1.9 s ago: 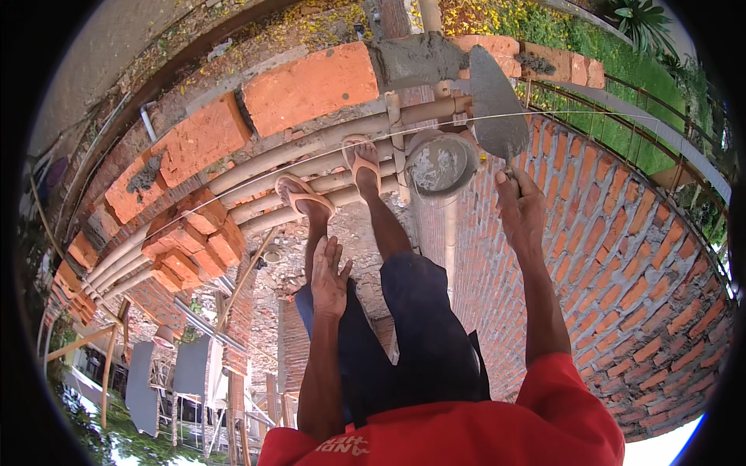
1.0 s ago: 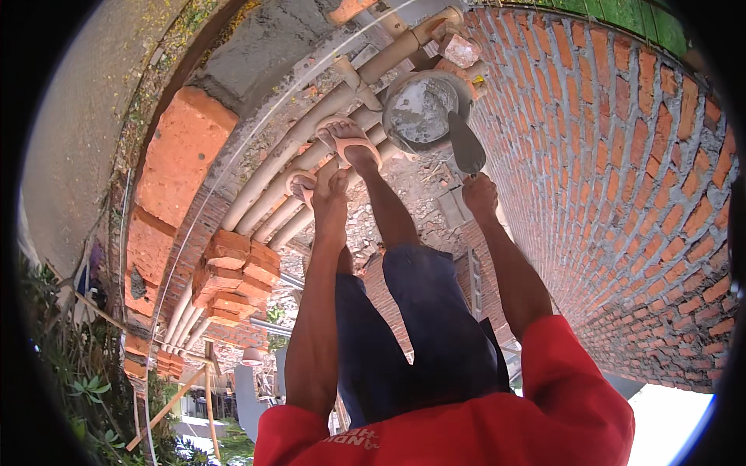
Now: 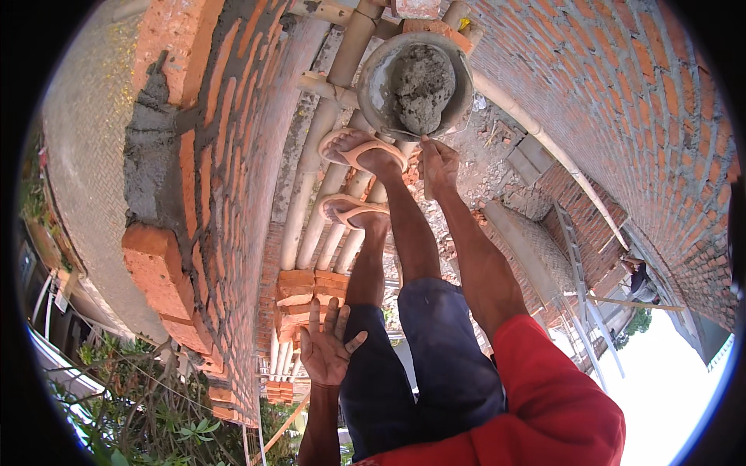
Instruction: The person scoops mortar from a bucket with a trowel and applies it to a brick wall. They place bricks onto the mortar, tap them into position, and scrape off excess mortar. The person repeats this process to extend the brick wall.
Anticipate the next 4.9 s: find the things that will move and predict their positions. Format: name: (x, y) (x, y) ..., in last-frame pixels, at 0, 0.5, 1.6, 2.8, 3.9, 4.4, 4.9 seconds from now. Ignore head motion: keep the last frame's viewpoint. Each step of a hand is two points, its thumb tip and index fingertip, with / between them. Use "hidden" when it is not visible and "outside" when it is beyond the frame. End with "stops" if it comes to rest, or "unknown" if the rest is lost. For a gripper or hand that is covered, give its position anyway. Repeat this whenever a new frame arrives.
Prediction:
steel trowel with wooden handle: (423, 113) (467, 110) (436, 107) hidden hidden hidden outside
left hand: (298, 327)/(315, 300) (305, 319)/(323, 291) (309, 306)/(325, 278) (346, 298)/(353, 271) (337, 300)/(342, 271) (320, 311)/(324, 272) (330, 298)/(337, 264)
right hand: (423, 135)/(418, 148) (466, 150)/(474, 145) (426, 149)/(421, 167) outside outside unknown

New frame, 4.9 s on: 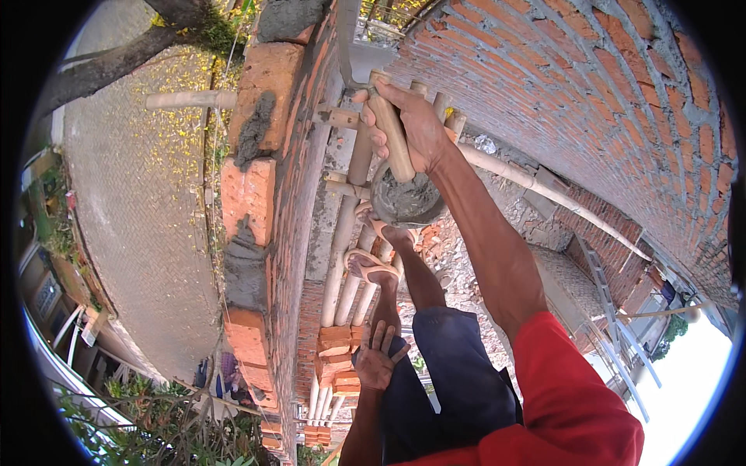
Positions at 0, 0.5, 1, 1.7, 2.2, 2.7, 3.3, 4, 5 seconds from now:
steel trowel with wooden handle: (349, 58) (338, 73) (321, 78) (313, 101) (450, 180) (426, 191) (425, 213) (245, 115) (337, 43)
left hand: (363, 348)/(368, 324) (357, 347)/(362, 323) (359, 348)/(364, 326) (358, 347)/(363, 324) (358, 358)/(360, 332) (352, 359)/(353, 332) (354, 352)/(356, 326) (372, 347)/(374, 321) (372, 346)/(373, 322)
right hand: (379, 82)/(357, 102) (360, 99)/(343, 120) (343, 99)/(326, 124) (335, 130)/(325, 155) (455, 208)/(458, 202) (406, 205)/(410, 221) (431, 237)/(429, 243) (264, 139)/(242, 165) (390, 96)/(394, 77)

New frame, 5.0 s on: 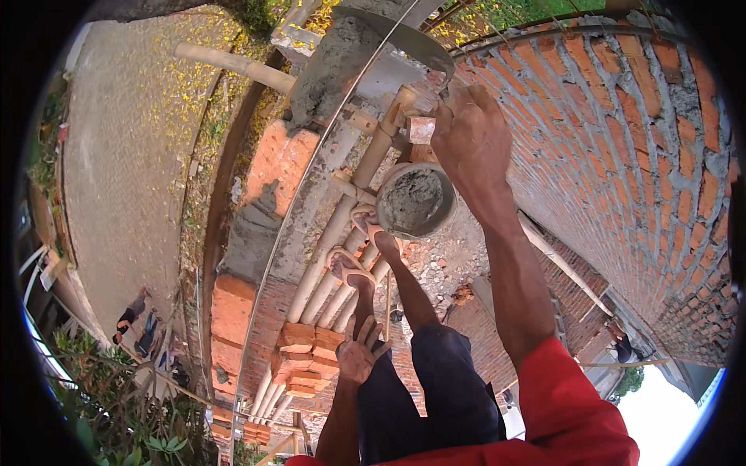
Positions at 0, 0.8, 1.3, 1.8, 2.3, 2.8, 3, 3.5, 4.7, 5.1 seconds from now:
steel trowel with wooden handle: (420, 49) (421, 32) (378, 139) (348, 113) (366, 111) (361, 123) (360, 130) (401, 124) (421, 210) (414, 208)
left hand: (349, 339)/(353, 316) (349, 336)/(353, 312) (350, 335)/(354, 311) (346, 338)/(350, 315) (344, 339)/(349, 315) (344, 341)/(350, 315) (344, 342)/(349, 316) (343, 342)/(347, 316) (327, 344)/(328, 317) (331, 344)/(330, 318)
right hand: (449, 107)/(455, 93) (464, 71)/(472, 73) (440, 165)/(455, 183) (369, 141)/(364, 161) (382, 146)/(382, 148) (389, 186)/(397, 163) (392, 191)/(399, 166) (400, 183)/(403, 175) (414, 223)/(416, 229) (409, 226)/(406, 238)

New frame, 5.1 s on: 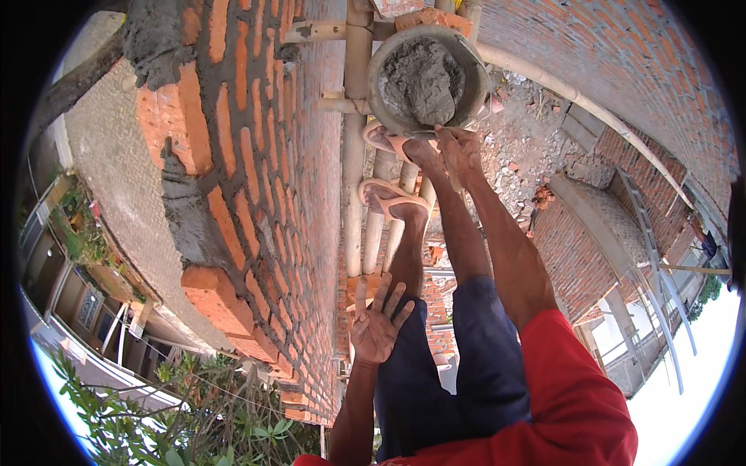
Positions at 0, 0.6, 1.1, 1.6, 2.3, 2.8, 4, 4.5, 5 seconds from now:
steel trowel with wooden handle: (436, 103) (365, 58) (202, 5) (465, 53) (440, 110) (264, 44) outside outside (238, 27)
left hand: (366, 313)/(364, 276) (379, 309)/(375, 271) (392, 312)/(388, 272) (386, 315)/(385, 276) (372, 315)/(370, 275) (390, 312)/(381, 274) (389, 312)/(388, 273) stops
right hand: (438, 127)/(441, 145) (449, 73)/(484, 71) outside (494, 75)/(501, 73) (463, 127)/(471, 139) (300, 28)/outside outside (156, 8)/(140, 11) (268, 66)/(285, 60)

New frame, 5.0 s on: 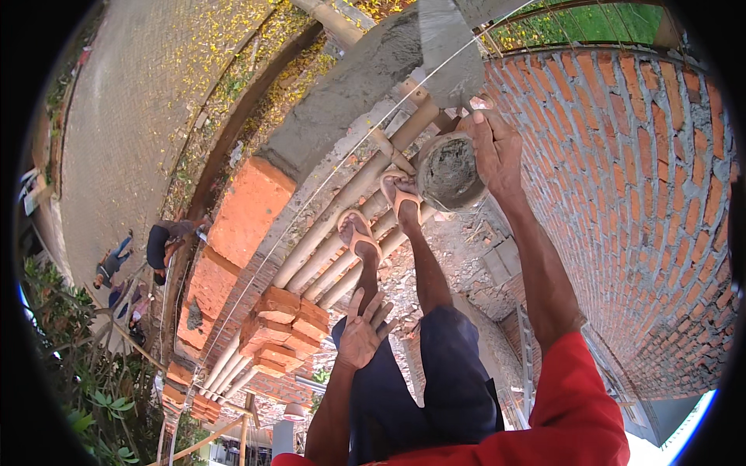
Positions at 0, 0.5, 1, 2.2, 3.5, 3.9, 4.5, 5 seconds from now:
steel trowel with wooden handle: (453, 68) (323, 157) (497, 7) (436, 180) hidden (464, 208) stops
orange clay brick: hidden hidden hidden hidden (286, 331) (331, 354) (356, 159) (322, 122)
chipped orange clay brick: hidden hidden hidden hidden (293, 339) (328, 368) (407, 335) (411, 337)
left hand: (358, 319)/(362, 288) (348, 321)/(349, 292) (334, 304)/(335, 275) (309, 350)/(312, 343) (300, 367)/(297, 362) (321, 369)/(338, 331) (377, 331)/(409, 305) (371, 342)/(400, 315)
right hand: (468, 111)/(465, 113) (356, 173)/(357, 178) (500, 30)/(490, 38) (427, 195)/(426, 175) (296, 342)/(276, 312) (328, 383)/(309, 337) (402, 175)/(331, 171) (365, 128)/(300, 138)

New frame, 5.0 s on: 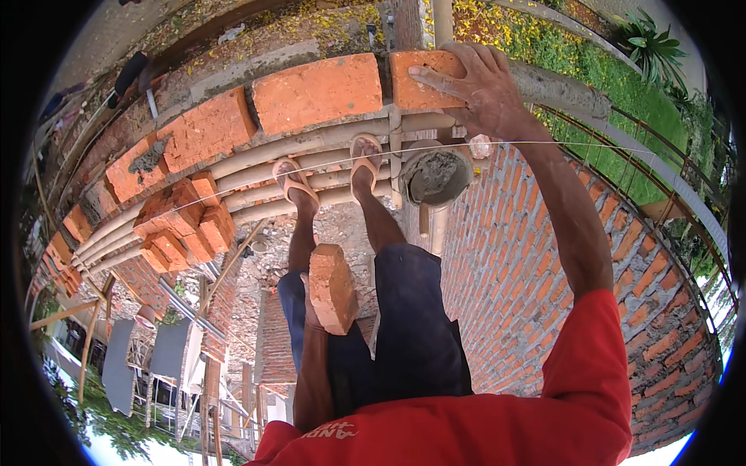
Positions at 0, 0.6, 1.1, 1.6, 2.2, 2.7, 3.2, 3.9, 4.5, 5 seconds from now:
orange clay brick: (431, 79) (447, 83) (447, 83) (447, 83) (447, 83) (447, 83) (447, 83) (447, 83) (465, 78) (463, 78)
chipped orange clay brick: (332, 289) (284, 277) (418, 283) (571, 87) (534, 84) (524, 86) (538, 90) (529, 87) stops
left hand: (292, 277)/(331, 264) (230, 312)/(287, 240) (440, 298)/(401, 213) (561, 105)/(573, 75) (516, 104)/(537, 58) (507, 94)/(519, 56) (512, 102)/(538, 71) (513, 79)/(527, 63) (458, 93)/(478, 36) (447, 97)/(472, 45)
right hand: (445, 108)/(412, 75) (437, 198)/(458, 151) (404, 315)/(400, 250) (344, 267)/(348, 249) (347, 254)/(350, 240) (345, 254)/(343, 243) (343, 257)/(344, 242) (345, 259)/(345, 245) (348, 259)/(347, 244) (353, 259)/(350, 244)

